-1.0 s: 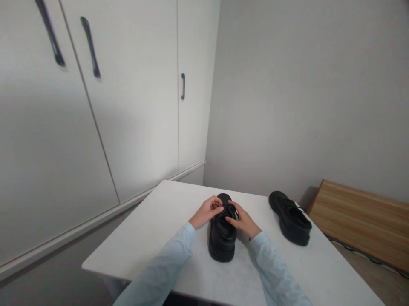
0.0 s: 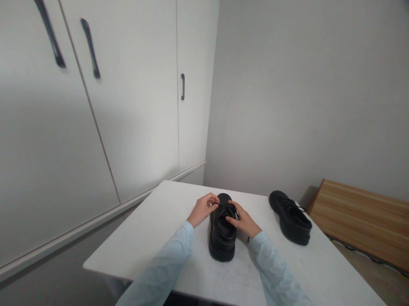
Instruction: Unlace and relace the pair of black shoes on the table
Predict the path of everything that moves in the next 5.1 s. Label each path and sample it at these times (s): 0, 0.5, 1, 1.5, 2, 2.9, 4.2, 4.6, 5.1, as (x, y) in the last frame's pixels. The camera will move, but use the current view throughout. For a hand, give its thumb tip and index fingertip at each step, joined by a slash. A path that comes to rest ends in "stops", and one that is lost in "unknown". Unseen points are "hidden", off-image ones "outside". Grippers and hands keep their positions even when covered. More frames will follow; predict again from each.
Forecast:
black shoelace: (221, 206) (218, 204) (217, 205) (213, 201) (210, 201) (211, 196) (231, 209) (234, 212) (234, 211)
left hand: (218, 206)/(219, 203) (212, 202)/(215, 201) (215, 201)/(216, 199) (213, 198)/(215, 196) (209, 191)/(207, 192) (209, 191)/(208, 191) (224, 214)/(226, 203) stops
right hand: (227, 218)/(228, 202) (227, 218)/(228, 202) (227, 218)/(227, 202) (227, 218)/(227, 202) (227, 218)/(228, 202) (227, 218)/(227, 202) (233, 207)/(230, 207) (233, 206)/(233, 207) (233, 203)/(234, 206)

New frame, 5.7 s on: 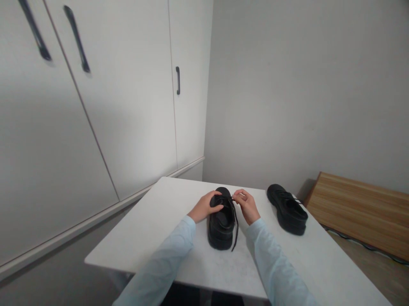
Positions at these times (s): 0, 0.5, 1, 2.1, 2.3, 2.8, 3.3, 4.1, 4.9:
black shoelace: (234, 204) (244, 192) (248, 185) (220, 199) (220, 199) (219, 199) (220, 200) (212, 191) (207, 190)
left hand: (223, 207)/(223, 195) (221, 206)/(221, 195) (222, 207)/(222, 195) (214, 196)/(215, 196) (217, 197)/(216, 198) (217, 196)/(216, 198) (218, 199)/(217, 196) (212, 190)/(209, 188) (206, 188)/(205, 190)
right hand: (233, 195)/(235, 195) (258, 188)/(259, 187) (255, 189)/(258, 181) unknown

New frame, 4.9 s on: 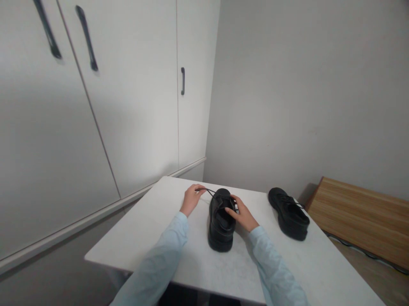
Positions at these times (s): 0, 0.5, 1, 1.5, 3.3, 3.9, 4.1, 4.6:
black shoelace: (208, 190) (210, 189) (219, 203) (239, 199) (219, 198) (214, 191) (212, 189) (210, 199)
left hand: (207, 189)/(206, 190) (207, 186)/(208, 187) (219, 203)/(223, 201) (218, 199)/(220, 192) (217, 197)/(215, 198) (210, 189)/(209, 192) (209, 188)/(207, 190) (207, 200)/(209, 199)
right hand: (227, 209)/(229, 195) (227, 208)/(229, 193) (225, 207)/(220, 201) (244, 194)/(240, 194) (226, 207)/(229, 196) stops

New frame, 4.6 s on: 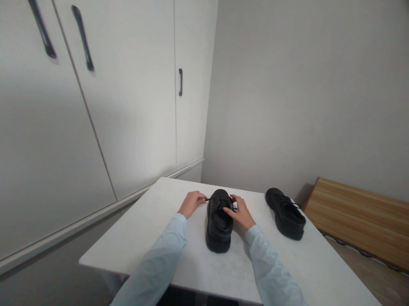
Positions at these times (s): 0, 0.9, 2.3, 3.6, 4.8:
black shoelace: (208, 200) (199, 187) (203, 193) (195, 183) (176, 188)
left hand: (206, 201)/(208, 200) (184, 179)/(185, 183) (204, 190)/(203, 195) (197, 186)/(198, 187) (180, 195)/(182, 193)

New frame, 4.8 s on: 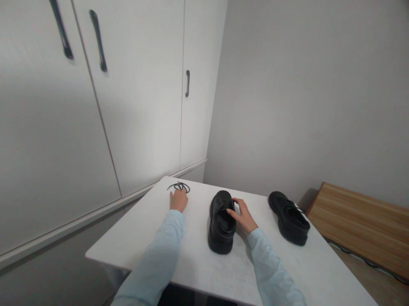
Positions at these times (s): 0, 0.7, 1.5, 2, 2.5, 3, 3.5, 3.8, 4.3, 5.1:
gray insole: hidden hidden hidden hidden hidden hidden hidden (229, 218) (231, 221) (234, 235)
left hand: (183, 194)/(185, 192) (217, 199)/(220, 196) (226, 225)/(227, 218) (229, 227)/(232, 222) (231, 218)/(230, 218) (230, 213)/(230, 211) (231, 216)/(233, 212) (230, 230)/(233, 228) (232, 231)/(234, 229) (241, 258)/(248, 256)
right hand: (228, 209)/(231, 200) (228, 209)/(230, 200) (230, 210)/(228, 201) (230, 209)/(228, 201) (230, 210)/(229, 201) (231, 210)/(228, 201) (233, 206)/(229, 201) (234, 209)/(230, 198) (228, 219)/(224, 206) (233, 222)/(234, 220)

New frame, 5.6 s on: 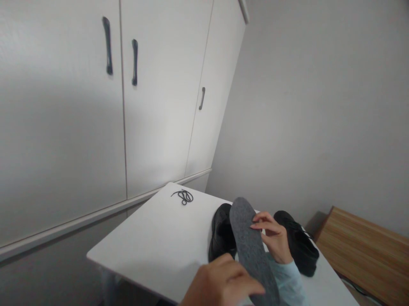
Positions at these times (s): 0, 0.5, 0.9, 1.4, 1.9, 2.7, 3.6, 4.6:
black shoe with white stripes: (222, 235) (222, 235) (222, 235) (225, 237) (225, 238) (226, 239) (229, 236) (187, 198)
gray insole: (251, 250) (229, 232) (225, 222) (199, 202) (181, 201) (178, 201) (178, 201) hidden
left hand: (259, 293)/(258, 278) (225, 221)/(224, 209) (224, 217)/(220, 216) (194, 197)/(196, 198) (175, 199)/(176, 198) (195, 198)/(198, 196) (234, 256)/(237, 252) (185, 207)/(189, 202)
right hand: (253, 230)/(251, 228) (240, 223)/(236, 216) (235, 221)/(242, 206) (233, 222)/(232, 213) (234, 222)/(232, 213) (234, 222)/(232, 213) (242, 224)/(239, 224) (241, 232)/(238, 228)

